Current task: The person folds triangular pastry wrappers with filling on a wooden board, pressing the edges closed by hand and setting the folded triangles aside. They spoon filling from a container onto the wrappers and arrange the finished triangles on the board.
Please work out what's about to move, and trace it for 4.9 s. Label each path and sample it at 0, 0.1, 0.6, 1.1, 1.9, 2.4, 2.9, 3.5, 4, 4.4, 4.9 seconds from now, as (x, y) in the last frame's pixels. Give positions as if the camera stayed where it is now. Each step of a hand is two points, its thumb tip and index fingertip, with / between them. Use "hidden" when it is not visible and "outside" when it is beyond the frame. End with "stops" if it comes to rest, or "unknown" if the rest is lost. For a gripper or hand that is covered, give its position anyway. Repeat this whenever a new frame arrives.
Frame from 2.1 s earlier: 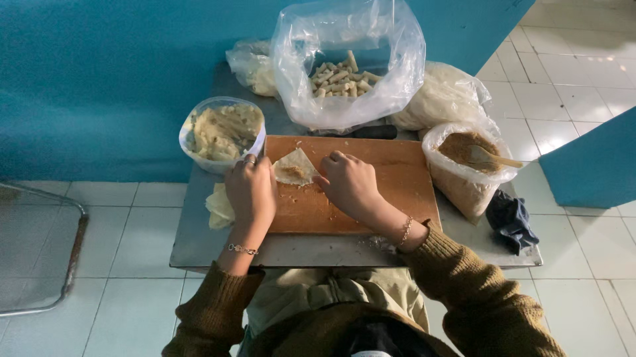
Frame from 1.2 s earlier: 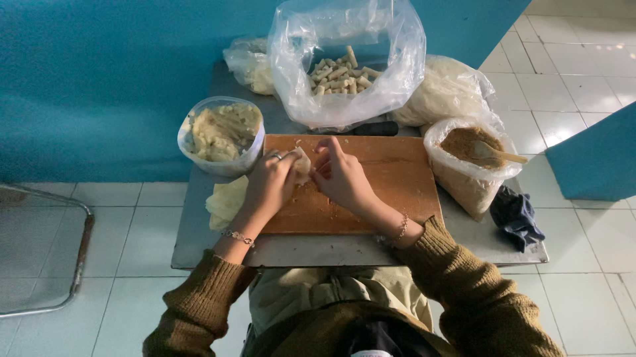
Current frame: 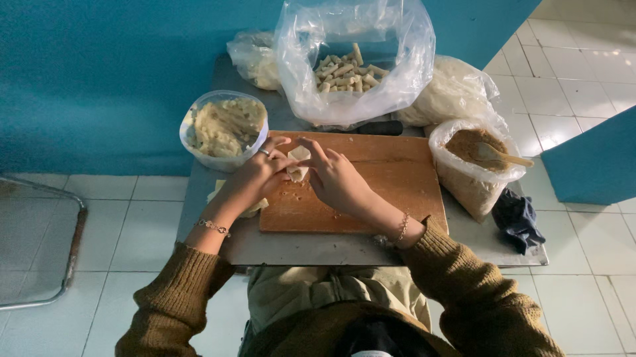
filled pastry wrapper roll: (298, 165) (298, 163) (296, 157) (296, 155) (295, 153) (295, 151) (297, 149) (298, 141) (289, 142) (366, 51) hidden
thin stack of triangular pastry wrappers: (221, 193) (221, 193) (221, 193) (221, 193) (221, 193) (221, 193) (221, 193) (221, 193) (221, 193) (241, 200) (300, 209)
left hand: (289, 177)/(297, 160) (287, 173)/(294, 165) (295, 157)/(291, 157) (292, 172)/(289, 166) (284, 154)/(286, 152) (292, 161)/(299, 155) (287, 152)/(298, 138) (280, 156)/(300, 133) (221, 182)/(213, 175) (232, 196)/(218, 186) (282, 189)/(274, 182)
right hand: (311, 173)/(300, 140) (307, 175)/(303, 137) (299, 166)/(295, 146) (305, 166)/(300, 164) (299, 161)/(299, 158) (302, 164)/(295, 155) (303, 159)/(304, 148) (309, 148)/(300, 136) (296, 142)/(295, 134) (368, 62)/(380, 44) (327, 212)/(331, 199)

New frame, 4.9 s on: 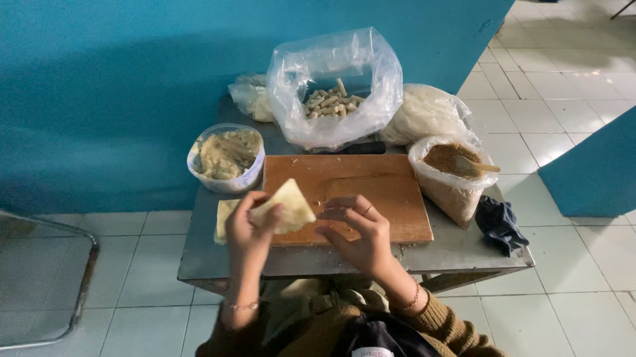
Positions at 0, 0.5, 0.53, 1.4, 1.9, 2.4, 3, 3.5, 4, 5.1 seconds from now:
thin stack of triangular pastry wrappers: (285, 208) (330, 213) (330, 214) (329, 228) (322, 230) (321, 221) (338, 224) (346, 219) (345, 228) (337, 234)
triangular pastry wrapper: hidden hidden hidden (346, 212) (381, 207) (400, 210) (402, 218) stops
left hand: (280, 209)/(273, 204) (331, 233)/(329, 222) (331, 234)/(330, 224) (320, 242)/(317, 242) (299, 253)/(296, 232) (304, 247)/(302, 229) (329, 253)/(328, 233) (353, 257)/(339, 238) (340, 249)/(329, 236) (320, 240)/(320, 247)
right hand: (322, 227)/(324, 214) (341, 232)/(343, 215) (341, 234)/(343, 216) (354, 209)/(346, 217) (394, 199)/(383, 194) (402, 225)/(398, 220) (353, 268)/(358, 241) (360, 252)/(354, 250) (359, 244)/(354, 242) (355, 245)/(352, 243)

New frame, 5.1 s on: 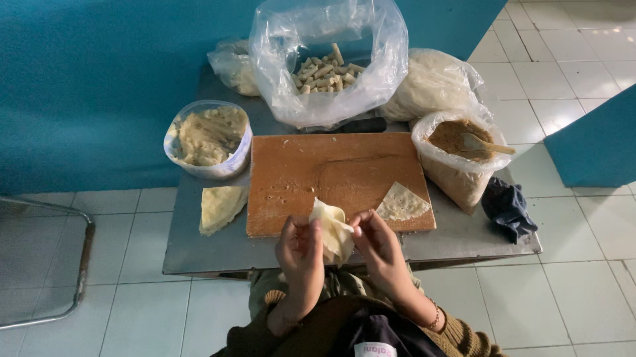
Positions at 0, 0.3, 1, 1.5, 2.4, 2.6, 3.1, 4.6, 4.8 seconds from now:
thin stack of triangular pastry wrappers: (331, 231) (341, 224) (293, 217) (281, 211) (317, 218) (318, 218) (328, 219) (259, 203) (288, 206)
triangular pastry wrapper: hidden hidden (399, 204) (377, 164) (336, 195) stops
left hand: (316, 224)/(316, 231) (335, 230)/(328, 225) (278, 220)/(257, 207) (268, 213)/(246, 199) (304, 225)/(298, 210) (313, 227)/(315, 221) (319, 232)/(319, 227) (236, 211)/(239, 206) (268, 212)/(271, 205)
right hand: (352, 230)/(350, 226) (342, 245)/(345, 220) (420, 194)/(409, 187) (380, 148)/(388, 147) (320, 243)/(323, 221) (325, 243)/(330, 222) (350, 222)/(348, 224) (309, 203)/(305, 188) (303, 229)/(302, 208)

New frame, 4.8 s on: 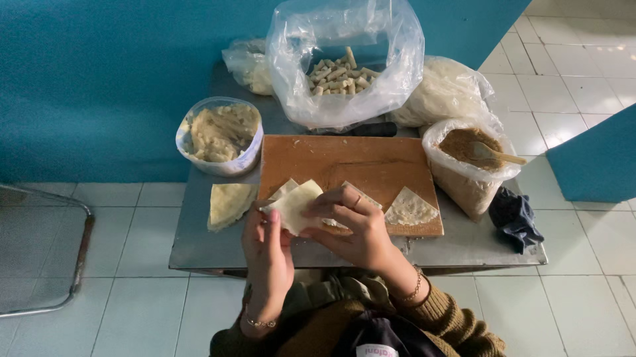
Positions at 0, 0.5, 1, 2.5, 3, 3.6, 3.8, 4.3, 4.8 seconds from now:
thin stack of triangular pastry wrappers: (295, 206) (311, 195) (338, 220) (336, 227) (330, 225) (314, 215) (292, 217) (326, 178) (324, 161)
triangular pastry wrapper: hidden hidden hidden hidden hidden (366, 206) (417, 176) (375, 171) (383, 168)
left hand: (274, 211)/(277, 205) (320, 222)/(304, 187) (329, 235)/(319, 180) (336, 235)/(323, 208) (335, 233)/(319, 209) (296, 213)/(288, 196) (281, 209)/(281, 198) (326, 172)/(324, 149) (303, 164)/(305, 150)
right hand: (310, 230)/(310, 208) (327, 219)/(316, 205) (358, 199)/(352, 198) (353, 226)/(344, 214) (350, 223)/(345, 215) (382, 198)/(375, 197) (434, 171)/(423, 165) (383, 189)/(373, 166) (393, 183)/(389, 153)

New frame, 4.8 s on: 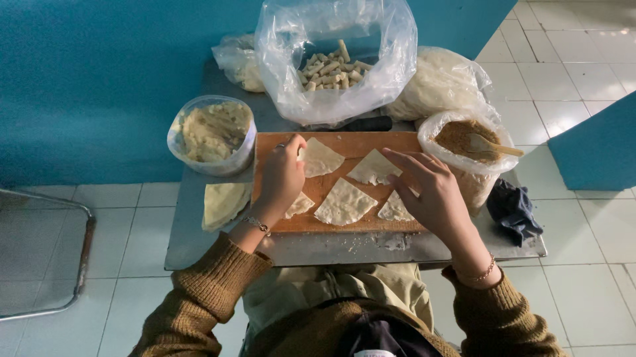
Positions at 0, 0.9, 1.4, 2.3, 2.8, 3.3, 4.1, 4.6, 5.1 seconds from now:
thin stack of triangular pastry wrappers: (319, 158) (281, 164) stops
plastic tub of pale paste: (212, 135) (214, 134) (218, 128) (221, 123) (220, 124) stops
left hand: (299, 160)/(301, 147) (253, 170)/(159, 126) (250, 153)/(167, 104) (256, 155)/(207, 107) (258, 157)/(207, 108) (246, 147)/(179, 103) (308, 235)/(296, 209) (314, 234)/(299, 203) (315, 236)/(301, 206)
right hand: (389, 178)/(385, 148) (237, 144)/(225, 124) (264, 128)/(249, 109) (220, 128)/(206, 108) (235, 120)/(215, 99) (306, 158)/(304, 140) (313, 222)/(294, 203) (322, 194)/(301, 179) (331, 180)/(320, 157)

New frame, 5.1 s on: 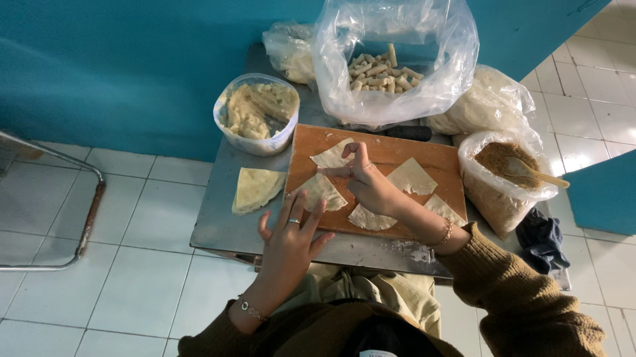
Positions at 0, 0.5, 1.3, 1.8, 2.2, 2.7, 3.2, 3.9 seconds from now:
left hand: (330, 235)/(321, 203) (333, 235)/(325, 199) (334, 235)/(325, 204) (335, 235)/(330, 202) (333, 241)/(326, 212) (332, 239)/(328, 209) (340, 240)/(334, 202) (377, 253)/(379, 217)
right hand: (353, 182)/(346, 157) (350, 202)/(331, 173) (341, 210)/(331, 199) (360, 196)/(334, 178) (332, 222)/(326, 210) (339, 212)/(319, 196) (414, 200)/(414, 161) (396, 216)/(384, 196)

